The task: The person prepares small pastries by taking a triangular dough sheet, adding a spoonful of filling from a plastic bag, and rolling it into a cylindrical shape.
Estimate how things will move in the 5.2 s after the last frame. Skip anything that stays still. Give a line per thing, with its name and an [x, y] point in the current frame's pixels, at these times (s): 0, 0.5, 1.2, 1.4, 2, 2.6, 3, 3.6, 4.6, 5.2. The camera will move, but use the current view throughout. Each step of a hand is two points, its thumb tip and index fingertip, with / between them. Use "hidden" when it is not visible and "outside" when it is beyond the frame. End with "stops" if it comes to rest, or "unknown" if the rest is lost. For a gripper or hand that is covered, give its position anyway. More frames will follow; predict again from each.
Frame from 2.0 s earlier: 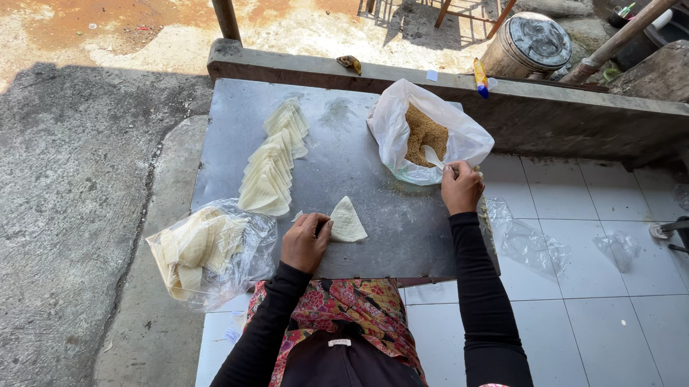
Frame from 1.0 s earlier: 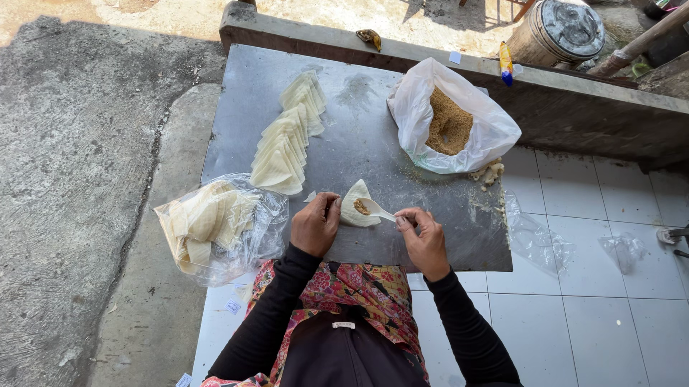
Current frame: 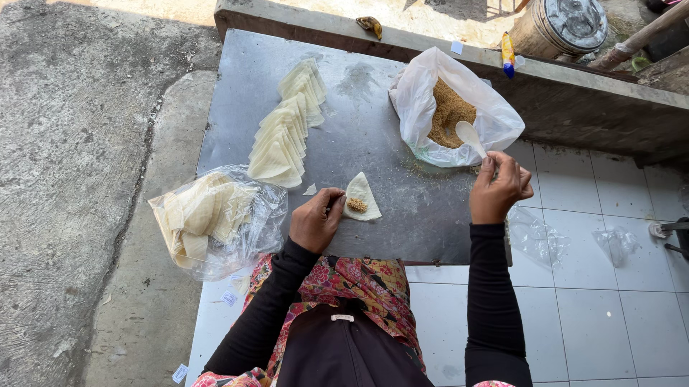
white plastic spoon: [472, 140] [457, 136] stops
triangular dough sheet: [361, 200] [363, 199] [360, 195] [359, 192] [358, 192] [358, 184] [360, 184] [356, 184] [355, 181] [352, 172]
left hand: [343, 198]/[339, 193] [351, 203]/[347, 196] [350, 209]/[351, 197] [351, 210]/[353, 200] [353, 213]/[352, 201] [354, 191]/[352, 188] [350, 188]/[347, 181] [349, 196]/[345, 191] [350, 187]/[344, 184] [344, 170]/[339, 171]
right hand: [487, 157]/[490, 156] [386, 223]/[386, 214] [362, 212]/[361, 204] [363, 214]/[360, 205] [364, 217]/[360, 204] [365, 197]/[365, 189] [360, 204]/[361, 194] [358, 204]/[361, 194] [360, 190]/[358, 183] [370, 186]/[361, 162]

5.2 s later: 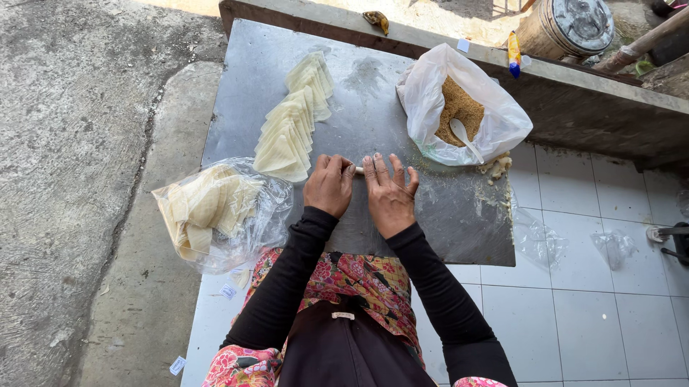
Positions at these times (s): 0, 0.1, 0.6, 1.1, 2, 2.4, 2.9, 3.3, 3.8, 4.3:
triangular dough sheet: [358, 170] [359, 167] [363, 163] [362, 169] [368, 182] [368, 182] [369, 181] [371, 182] [372, 183] [371, 188]
left hand: [351, 167]/[346, 168] [352, 166]/[347, 167] [352, 168]/[348, 164] [362, 173]/[355, 161] [363, 183]/[359, 170] [364, 182]/[359, 171] [364, 182]/[360, 171] [366, 183]/[362, 170] [363, 186]/[360, 182] [363, 188]/[360, 183]
right hand: [376, 184]/[368, 159] [375, 177]/[367, 153] [382, 167]/[376, 148] [373, 172]/[369, 164] [506, 188]/[501, 173] [496, 172]/[492, 171] [497, 179]/[495, 172] [495, 189]/[481, 181] [391, 186]/[374, 175] [395, 186]/[368, 180]

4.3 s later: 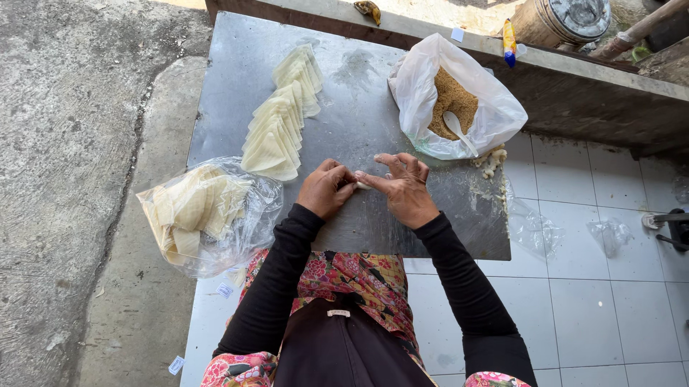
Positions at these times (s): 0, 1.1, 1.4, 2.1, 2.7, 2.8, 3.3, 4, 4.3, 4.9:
triangular dough sheet: [362, 184] [354, 170] [355, 164] [365, 172] [352, 300] hidden hidden hidden hidden hidden
small stack of triangular dough sheets: [270, 156] [270, 156] [270, 156] [270, 156] [270, 156] [270, 156] [270, 156] [276, 150] [277, 140] [355, 149]
left hand: [354, 184]/[350, 179] [350, 176]/[349, 167] [350, 167]/[347, 160] [359, 172]/[352, 169] [344, 299]/[338, 294] [334, 270]/[326, 272] [318, 269]/[319, 252] [258, 155]/[241, 147] [261, 146]/[250, 146] [333, 146]/[323, 148]
right hand: [386, 182]/[358, 176] [377, 182]/[361, 161] [377, 174]/[359, 150] [368, 178]/[377, 170] [389, 182]/[396, 177] [388, 183]/[393, 178] [383, 186]/[389, 172] [382, 185]/[386, 172] [383, 184]/[386, 172] [393, 179]/[398, 167]

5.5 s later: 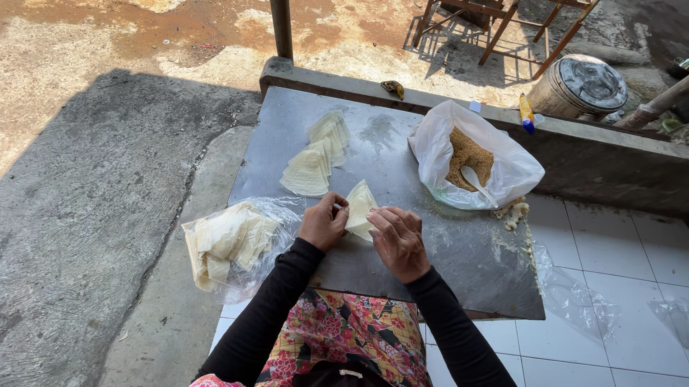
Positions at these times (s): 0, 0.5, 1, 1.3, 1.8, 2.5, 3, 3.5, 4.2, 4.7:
white plastic spoon: [475, 183] [475, 183] [475, 183] [475, 183] [475, 183] [475, 183] [464, 178] [468, 181] [476, 183] [418, 202]
triangular dough sheet: hidden [403, 201] [380, 206] [374, 214] [372, 219] [374, 222] [372, 218] [373, 218] [375, 222] [375, 224]
small stack of triangular dough sheets: [361, 211] [366, 216] [339, 187] stops
left hand: [348, 208]/[345, 205] [350, 207]/[349, 204] [325, 173]/[324, 169] [336, 194]/[326, 180] [352, 232]/[358, 224] [352, 234]/[358, 226] [355, 231]/[359, 223] [365, 233]/[361, 227] stops
right hand: [372, 231]/[370, 216] [409, 205]/[422, 189] [383, 217]/[390, 193] [379, 226]/[386, 197] [387, 222]/[391, 198] [404, 216]/[374, 205] [454, 194]/[456, 178] [469, 195]/[481, 186] [487, 189]/[489, 189] [439, 210]/[435, 208]

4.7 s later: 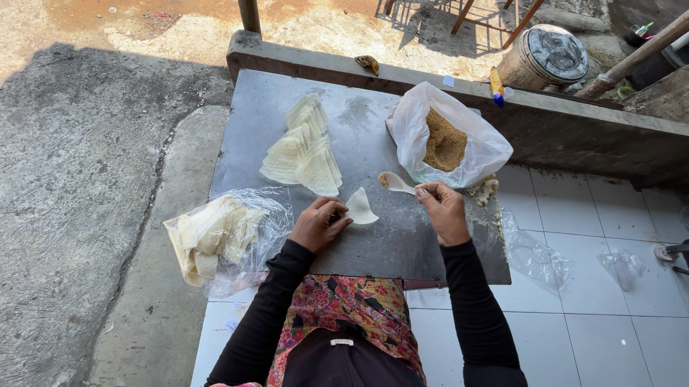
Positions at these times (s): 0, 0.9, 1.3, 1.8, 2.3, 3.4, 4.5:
white plastic spoon: [401, 185] [410, 185] [455, 164] [450, 162] stops
right hand: [421, 192]/[417, 189] [426, 202]/[431, 194] [472, 175]/[480, 161] [379, 219]/[375, 208] [374, 219]/[367, 214] [366, 221]/[363, 211] [357, 225]/[355, 217]

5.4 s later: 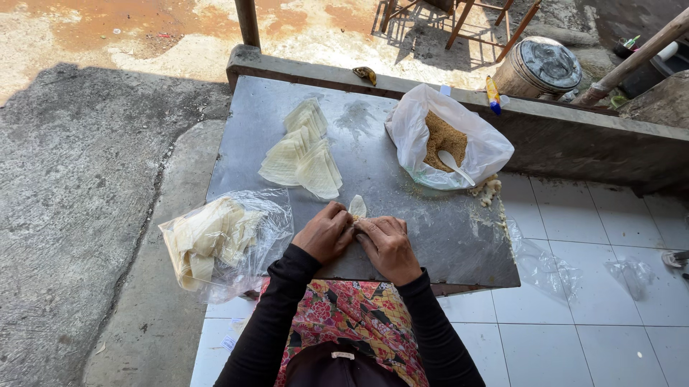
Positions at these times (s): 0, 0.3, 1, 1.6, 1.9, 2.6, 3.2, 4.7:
left hand: [352, 230]/[349, 220] [350, 231]/[349, 223] [351, 225]/[347, 217] [351, 232]/[345, 227] [350, 228]/[341, 222] [345, 222]/[339, 220] [343, 220]/[338, 215] [344, 210]/[346, 197]
right hand: [362, 236]/[359, 223] [366, 229]/[363, 220] [364, 228]/[362, 223] [362, 231]/[361, 226] [364, 231]/[358, 227] [359, 226]/[357, 218] [358, 224]/[357, 219] [368, 204]/[351, 182]

